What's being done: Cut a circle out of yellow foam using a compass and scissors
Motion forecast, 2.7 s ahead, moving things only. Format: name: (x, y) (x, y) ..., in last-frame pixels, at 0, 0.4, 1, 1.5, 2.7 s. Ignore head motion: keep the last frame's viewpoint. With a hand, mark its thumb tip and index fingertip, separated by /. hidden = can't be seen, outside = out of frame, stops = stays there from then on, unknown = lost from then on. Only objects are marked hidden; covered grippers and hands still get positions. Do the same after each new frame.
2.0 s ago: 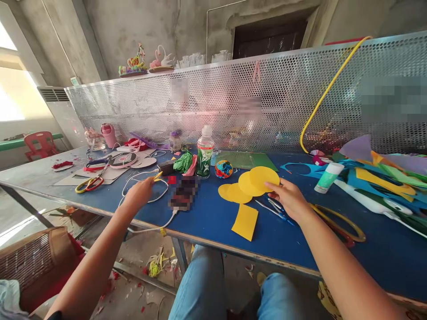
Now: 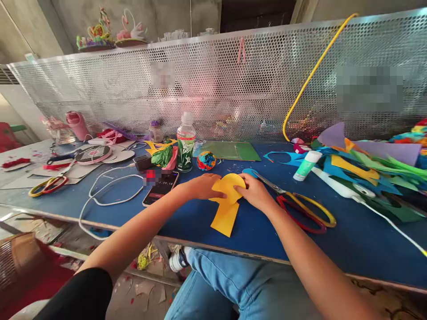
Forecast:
bunch of yellow foam circles: (228, 188) (219, 193) (212, 199) stops
white and green glue stick: (307, 165) (307, 165) (301, 164) (246, 166) hidden
white glue stick cap: (299, 176) (299, 176) (266, 178) (233, 180) (188, 182)
left hand: (227, 196)/(222, 179) (216, 204)/(214, 185) (216, 195)/(211, 190) (230, 190)/(225, 168) (195, 185)/(191, 183)
right hand: (234, 186)/(233, 180) (234, 190)/(233, 178) (305, 172)/(291, 163) (240, 167)/(245, 167) unknown

